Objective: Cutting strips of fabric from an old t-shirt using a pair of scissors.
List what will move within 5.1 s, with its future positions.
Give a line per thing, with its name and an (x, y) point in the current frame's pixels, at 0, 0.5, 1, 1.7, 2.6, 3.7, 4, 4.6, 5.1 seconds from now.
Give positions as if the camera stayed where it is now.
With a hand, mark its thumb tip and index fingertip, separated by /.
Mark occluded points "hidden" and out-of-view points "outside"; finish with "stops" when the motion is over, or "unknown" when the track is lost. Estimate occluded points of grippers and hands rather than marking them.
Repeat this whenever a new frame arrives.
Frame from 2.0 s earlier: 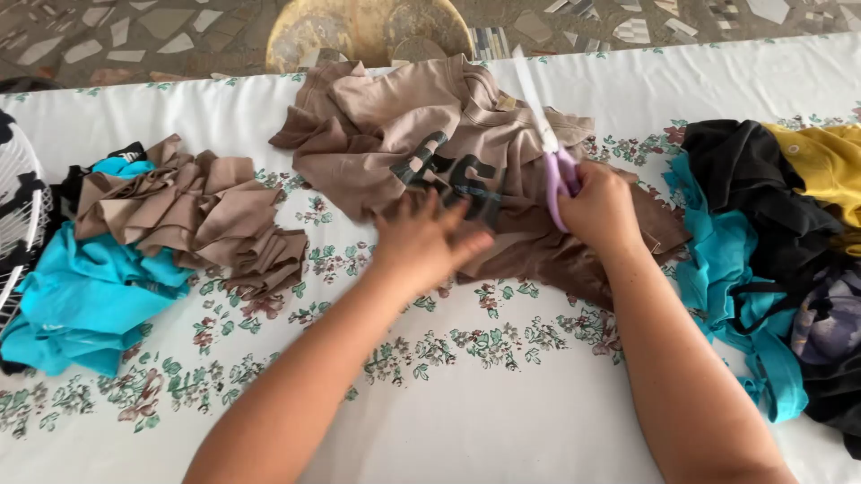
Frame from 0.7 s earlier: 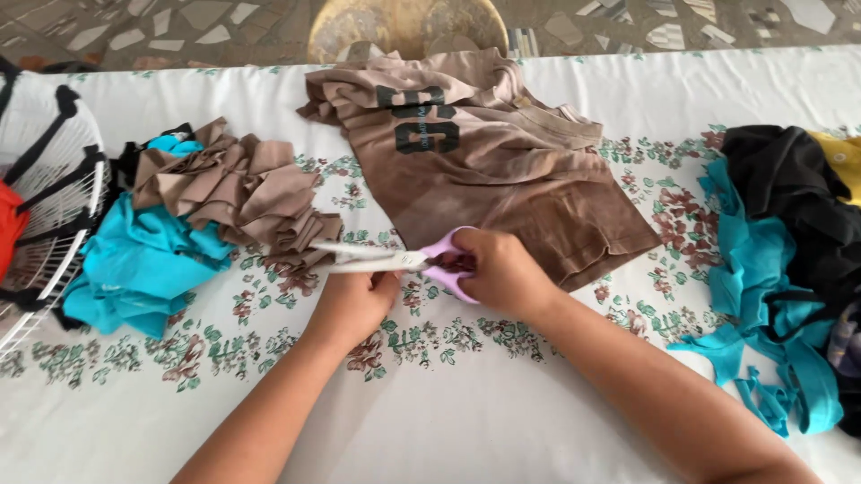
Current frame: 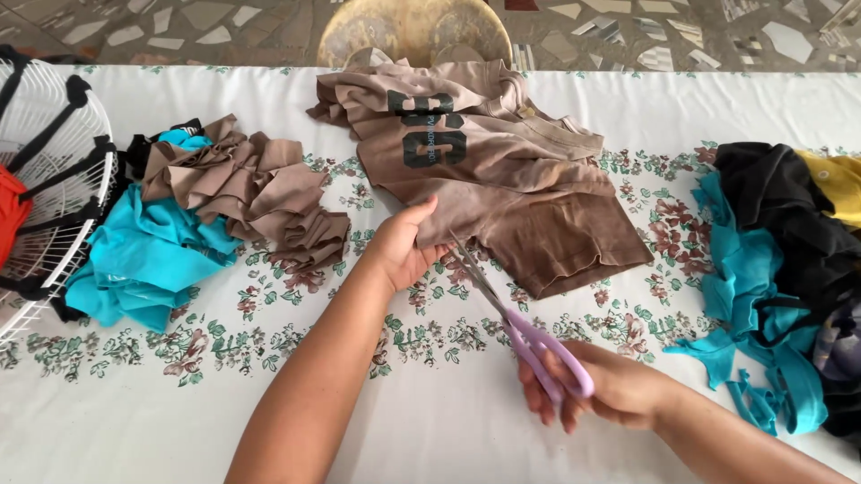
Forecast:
purple-handled scissors: (509, 317) (486, 289) (491, 306) (496, 303) (487, 290) (479, 268) (485, 284) (491, 288) (482, 272)
left hand: (432, 200)/(453, 205) (429, 199)/(449, 206) (446, 248)/(444, 221) (441, 241)/(443, 220) (448, 246)/(440, 216) (453, 257)/(434, 202) (454, 261)/(432, 202) (423, 201)/(440, 210) (452, 260)/(458, 237)
right hand: (547, 351)/(529, 382) (518, 310)/(498, 349) (523, 337)/(502, 371) (517, 345)/(513, 369) (510, 321)/(500, 357) (504, 293)/(491, 334) (501, 314)/(512, 353) (506, 325)/(515, 358) (503, 303)/(492, 337)

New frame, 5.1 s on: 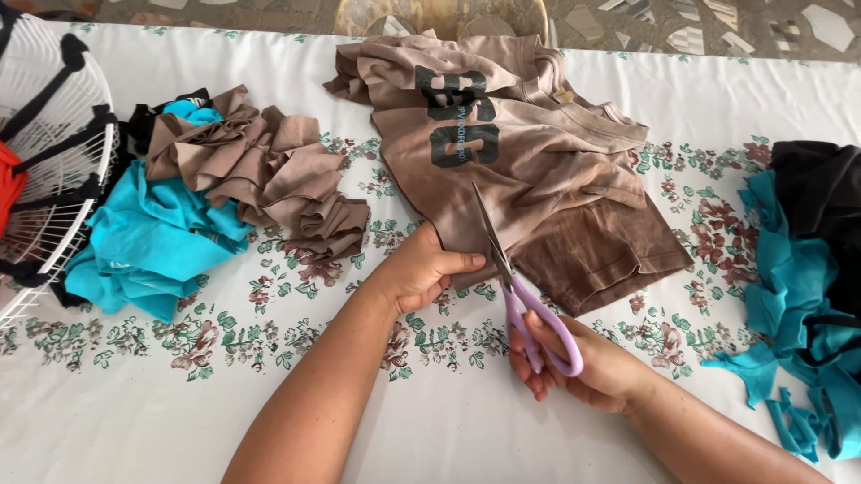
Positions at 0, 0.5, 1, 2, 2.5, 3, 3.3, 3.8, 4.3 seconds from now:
purple-handled scissors: (510, 280) (515, 292) (506, 269) (506, 269) (512, 272) (510, 271) (509, 273) (504, 265) (496, 259)
left hand: (477, 265)/(484, 240) (479, 260)/(485, 225) (476, 247)/(471, 222) (475, 249)/(470, 211) (471, 244)/(468, 207) (486, 259)/(469, 207) (471, 223)/(452, 195) (477, 242)/(455, 199) (478, 248)/(456, 200)
right hand: (532, 314)/(517, 349) (529, 324)/(537, 363) (524, 297)/(517, 337) (525, 299)/(520, 339) (539, 299)/(518, 339) (526, 297)/(531, 340) (529, 305)/(534, 346) (523, 289)/(527, 332) (517, 275)/(508, 321)

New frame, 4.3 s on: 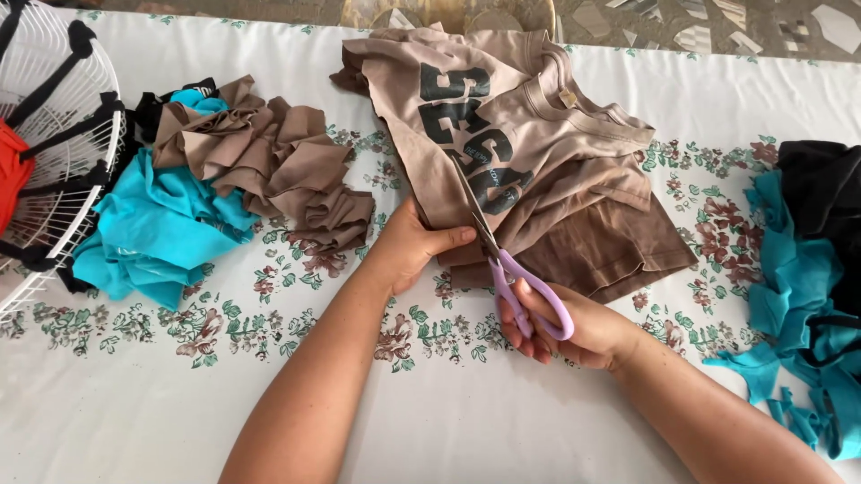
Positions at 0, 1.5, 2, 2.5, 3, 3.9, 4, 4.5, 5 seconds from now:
purple-handled scissors: (496, 255) (494, 268) (504, 267) (499, 261) (496, 280) stops
brown printed t-shirt: (518, 159) (512, 159) (519, 161) (512, 158) (511, 163) (506, 168) (506, 166) (503, 163) (496, 166)
left hand: (478, 245)/(457, 197) (448, 157)/(429, 158) (468, 237)/(446, 179) (475, 239)/(447, 180) (395, 167)/(412, 159) (377, 164)/(429, 165) (386, 168)/(428, 166) (378, 172)/(415, 167) (426, 245)/(441, 216)
right hand: (518, 272)/(508, 317) (507, 294)/(516, 333) (521, 288)/(513, 332) (519, 289)/(518, 331) (512, 318)/(523, 353) (512, 316)/(523, 345) (512, 319)/(525, 348) (511, 320)/(526, 354) (517, 316)/(515, 345)

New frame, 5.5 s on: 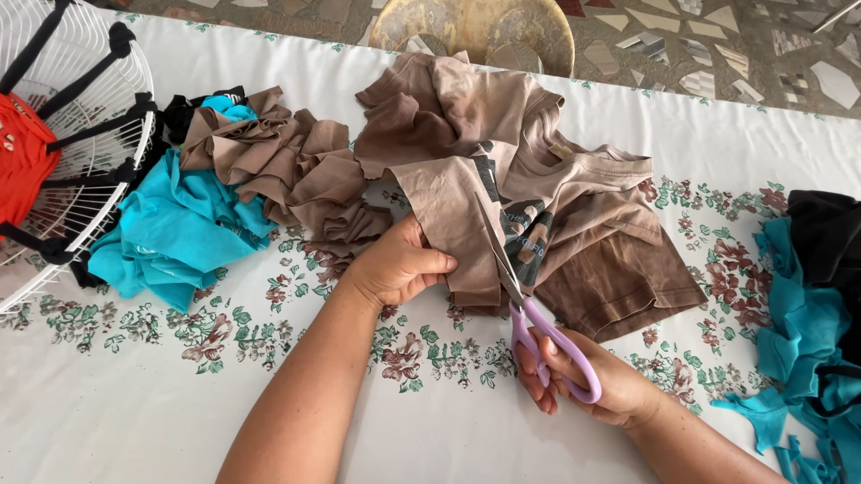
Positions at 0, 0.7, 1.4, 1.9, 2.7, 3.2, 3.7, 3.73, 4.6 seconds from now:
left hand: (447, 266)/(461, 226) (463, 283)/(486, 257) (471, 254)/(470, 205) (471, 252)/(469, 201) (476, 263)/(473, 205) (408, 179)/(444, 168) (460, 246)/(446, 176) (460, 246)/(447, 176) (390, 175)/(440, 187)
right hand: (545, 341)/(528, 368) (540, 330)/(535, 365) (538, 332)/(528, 366) (530, 332)/(537, 369) (538, 331)/(545, 370) (529, 342)/(537, 378) stops

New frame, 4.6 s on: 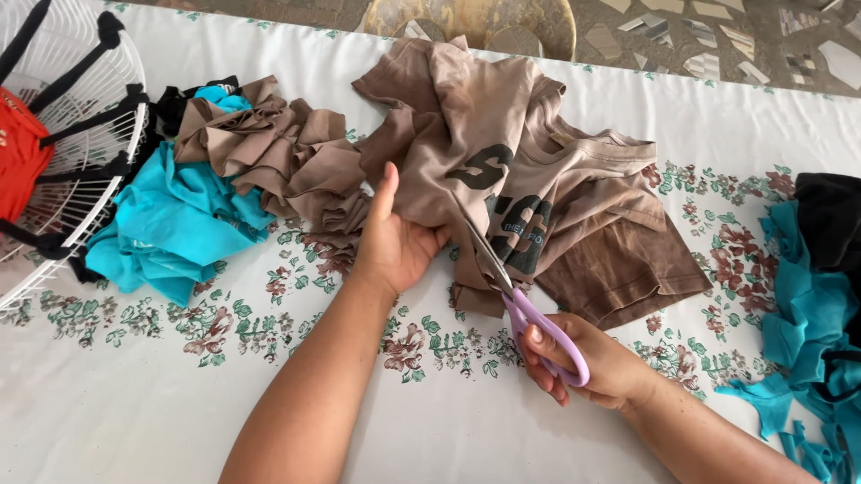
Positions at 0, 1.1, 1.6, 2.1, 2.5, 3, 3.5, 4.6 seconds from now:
purple-handled scissors: (509, 292) (507, 283) (510, 274) (509, 285) (513, 274) (511, 274) (509, 272) (504, 272)
left hand: (387, 167)/(439, 179) (444, 244)/(453, 196) (469, 230)/(463, 199) (450, 211)/(444, 186) (481, 245)/(465, 196) (466, 227)/(452, 195) (470, 227)/(452, 193) (460, 198)/(444, 163)
right hand: (530, 331)/(541, 368) (527, 319)/(541, 358) (534, 310)/(523, 344) (529, 323)/(539, 360) (538, 304)/(529, 347) (536, 301)/(529, 346) (529, 301)/(527, 342) (523, 304)/(531, 342)

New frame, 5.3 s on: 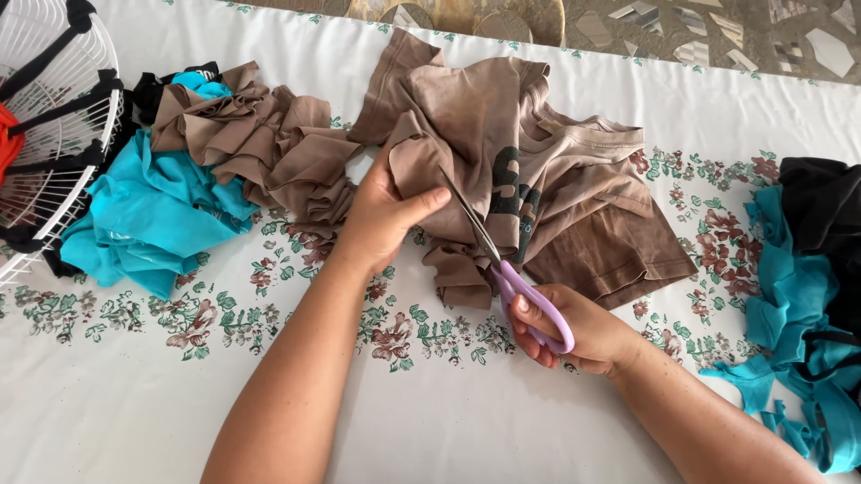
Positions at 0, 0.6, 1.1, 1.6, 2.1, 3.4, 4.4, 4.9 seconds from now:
purple-handled scissors: (496, 262) (499, 256) (495, 265) (489, 236) (491, 237) (497, 231) (518, 218) (641, 156)
brown fabric strip: hidden hidden hidden hidden hidden (462, 249) (462, 242) (343, 230)
left hand: (451, 196)/(419, 129) (468, 212)/(422, 131) (387, 146)/(412, 120) (453, 207)/(433, 157) (467, 237)/(453, 171) (446, 193)/(466, 193) (466, 184)/(486, 185) (416, 256)/(419, 257)
right hand: (518, 293)/(525, 330) (517, 284)/(519, 325) (507, 301)/(518, 334) (516, 264)/(510, 305) (522, 260)/(507, 304) (522, 253)/(515, 298) (551, 251)/(511, 291) (609, 176)/(588, 203)

